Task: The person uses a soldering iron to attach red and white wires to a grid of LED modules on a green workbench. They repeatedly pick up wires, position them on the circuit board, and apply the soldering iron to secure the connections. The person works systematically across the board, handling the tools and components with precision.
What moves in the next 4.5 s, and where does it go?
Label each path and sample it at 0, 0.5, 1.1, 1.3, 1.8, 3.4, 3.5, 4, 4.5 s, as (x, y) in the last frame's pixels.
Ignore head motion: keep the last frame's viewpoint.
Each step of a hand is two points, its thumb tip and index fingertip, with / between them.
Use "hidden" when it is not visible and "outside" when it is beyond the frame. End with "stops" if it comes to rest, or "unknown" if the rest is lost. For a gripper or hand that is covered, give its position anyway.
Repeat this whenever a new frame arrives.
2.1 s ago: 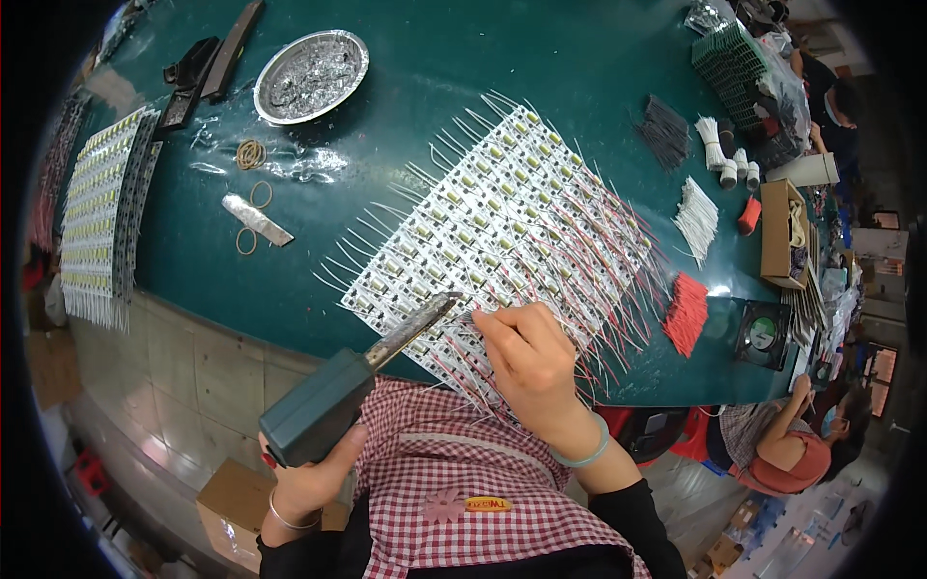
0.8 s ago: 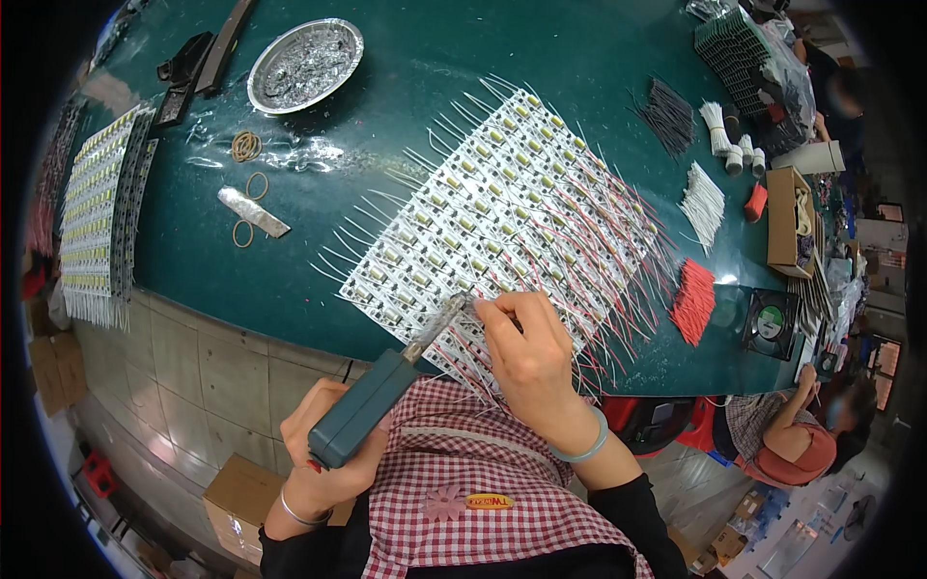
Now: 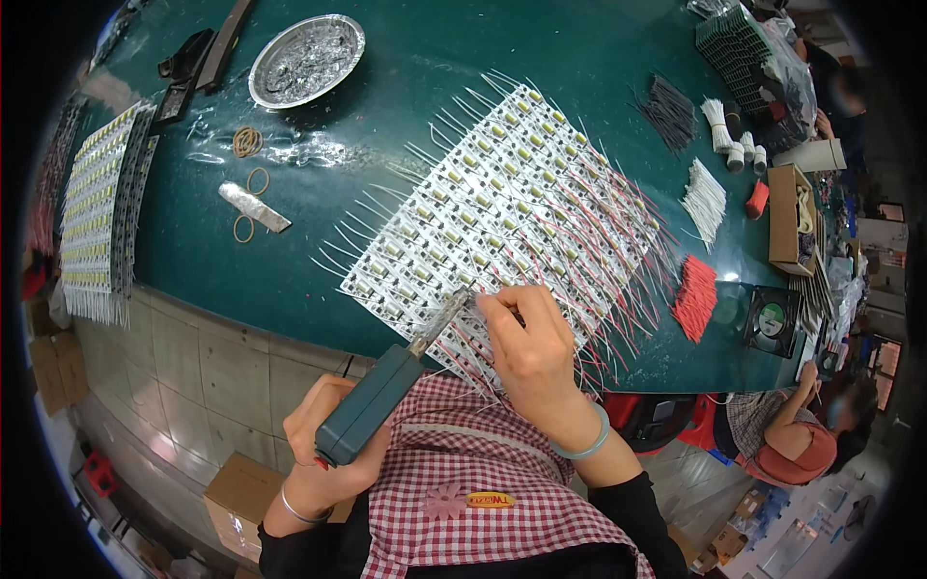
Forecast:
dark green soldering gun: (382, 386) (362, 388) (347, 394) (348, 396) (366, 402) (357, 400) (357, 401) (365, 404) (374, 402)
small bunch of white wires: (484, 297) (484, 297) (494, 306) (479, 312) (469, 311) (461, 309) (459, 311) (467, 313) (467, 313)
left hand: (381, 418)/(371, 404) (373, 417)/(361, 394) (363, 427)/(351, 404) (364, 427)/(351, 405) (373, 430)/(361, 406) (364, 427)/(355, 409) (365, 425)/(356, 409) (369, 430)/(360, 412) (372, 432)/(364, 412)
right hand: (495, 327)/(487, 296) (495, 325)/(487, 297) (509, 327)/(502, 305) (493, 333)/(487, 314) (478, 334)/(472, 315) stops

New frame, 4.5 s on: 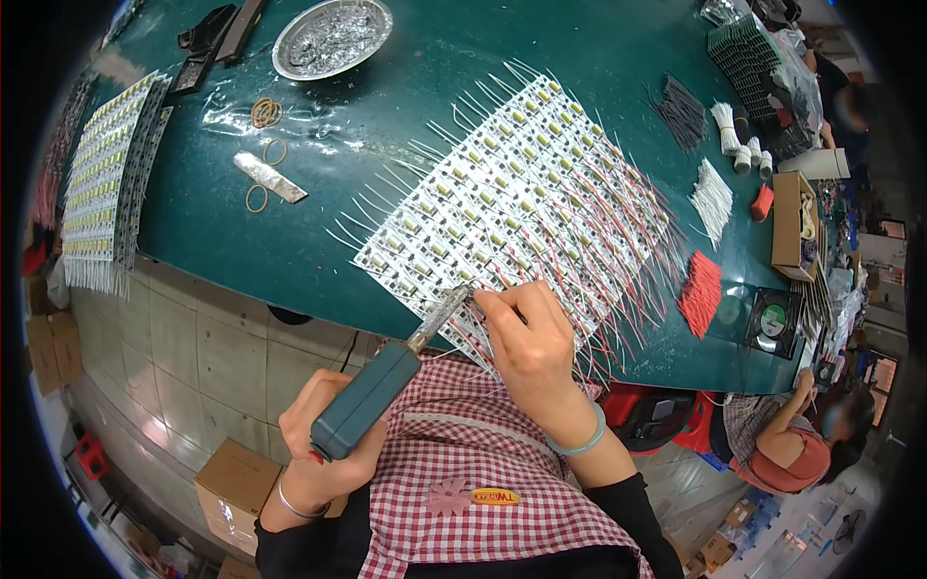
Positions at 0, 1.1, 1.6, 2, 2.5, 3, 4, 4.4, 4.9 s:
dark green soldering gun: (381, 381) (369, 385) (383, 378) (306, 353) (211, 62) (251, 301) (340, 388) (360, 394) (364, 394)
small bunch of white wires: (479, 294) (479, 295) (481, 294) (481, 294) (476, 295) (484, 307) (464, 312) stops
left hand: (377, 413)/(370, 391) (373, 411)/(365, 391) (381, 409)/(375, 393) (334, 389)/(312, 362) (234, 122)/(215, 118) (293, 353)/(261, 289) (355, 421)/(341, 394) (367, 424)/(357, 399) (369, 423)/(357, 400)
right hand: (493, 317)/(484, 294) (492, 313)/(487, 291) (492, 314)/(487, 290) (492, 313)/(486, 290) (494, 314)/(483, 293) (500, 325)/(491, 307) (477, 329)/(469, 309) stops

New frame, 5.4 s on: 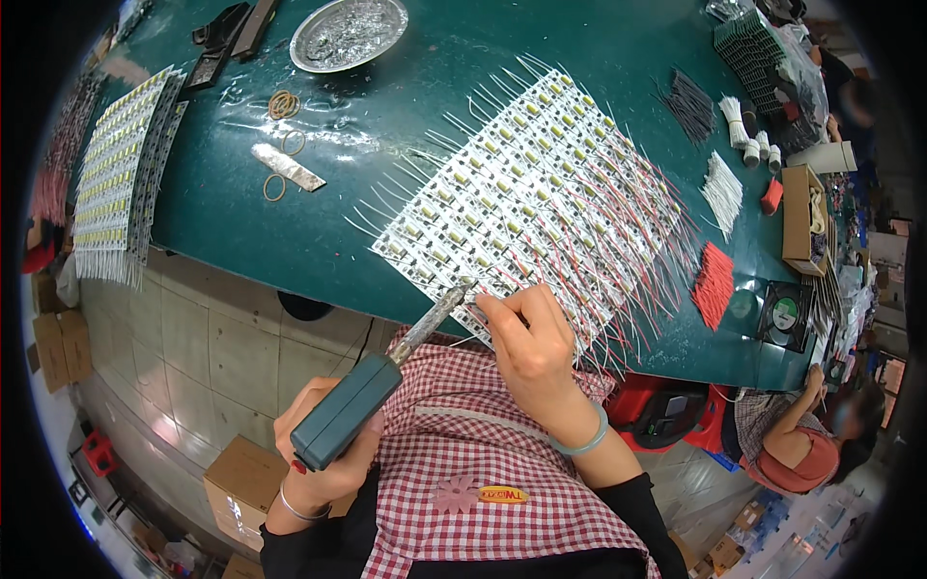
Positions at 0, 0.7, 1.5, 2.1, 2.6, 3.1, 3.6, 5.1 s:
dark green soldering gun: (365, 392) (351, 394) (350, 397) (367, 396) (355, 404) (328, 387) (305, 322) (370, 151)
small bunch of white wires: (481, 301) (471, 318) (466, 315) (466, 317) (468, 319) (466, 327) (713, 200) hidden
left hand: (374, 418)/(364, 396) (364, 423)/(354, 401) (364, 424)/(354, 404) (372, 422)/(363, 406) (367, 424)/(358, 409) (351, 419)/(335, 396) (334, 357)/(308, 326) (410, 211)/(365, 158)
right hand: (491, 317)/(487, 298) (488, 335)/(478, 311) (486, 330)/(471, 310) (485, 331)/(473, 310) (485, 330)/(475, 310) (487, 334)/(481, 323) (711, 203)/(713, 195) (709, 263)/(713, 253)

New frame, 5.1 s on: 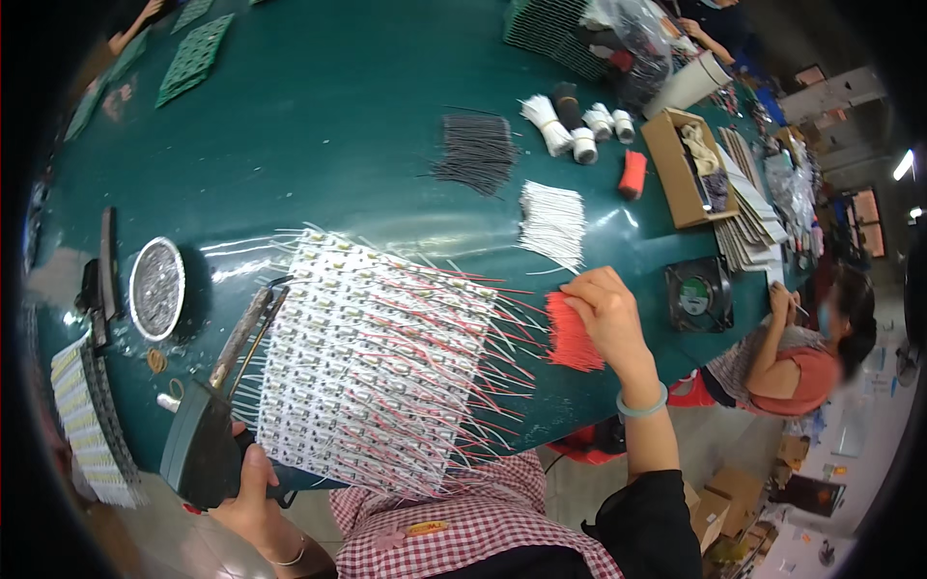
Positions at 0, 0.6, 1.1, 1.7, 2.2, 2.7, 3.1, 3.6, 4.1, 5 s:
dark green soldering gun: (207, 417) (100, 437) (191, 377) (216, 366) (246, 362) (247, 355) (243, 358) (241, 356) (284, 345) (308, 342)
small bunch of red wires: hidden (561, 295) (546, 261) (397, 245) (364, 261) (365, 265) (412, 210) (398, 221) (368, 260) (368, 257)
left hand: (248, 447)/(210, 416) (154, 459)/(106, 422) (235, 412)/(191, 374) (247, 400)/(215, 372) (274, 394)/(236, 358) (275, 383)/(248, 359) (271, 392)/(234, 358) (272, 384)/(247, 362) (299, 375)/(280, 355) (312, 372)/(298, 361)
right hand: (571, 300)/(570, 289) (575, 299)/(573, 291) (561, 277)/(556, 266) (430, 254)/(408, 242) (392, 268)/(367, 254) (395, 273)/(367, 258) (440, 231)/(425, 214) (425, 236)/(408, 220) (398, 271)/(373, 254) (396, 274)/(372, 251)

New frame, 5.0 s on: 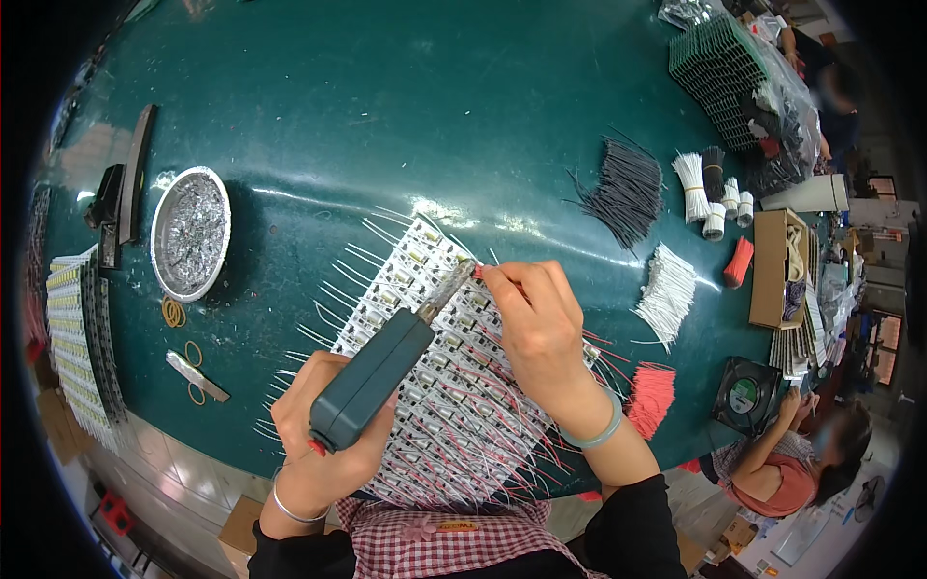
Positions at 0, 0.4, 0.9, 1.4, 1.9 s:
dark green soldering gun: (388, 359) (372, 367) (352, 372) stops
small bunch of red wires: (481, 272) (481, 272) (467, 293) stops
left hand: (385, 396)/(372, 381) (377, 402)/(360, 376) (364, 409)/(345, 381) stops
right hand: (505, 300)/(491, 269) (503, 300)/(495, 270) (490, 320)/(482, 288) (488, 332)/(466, 304) (486, 321)/(473, 290)

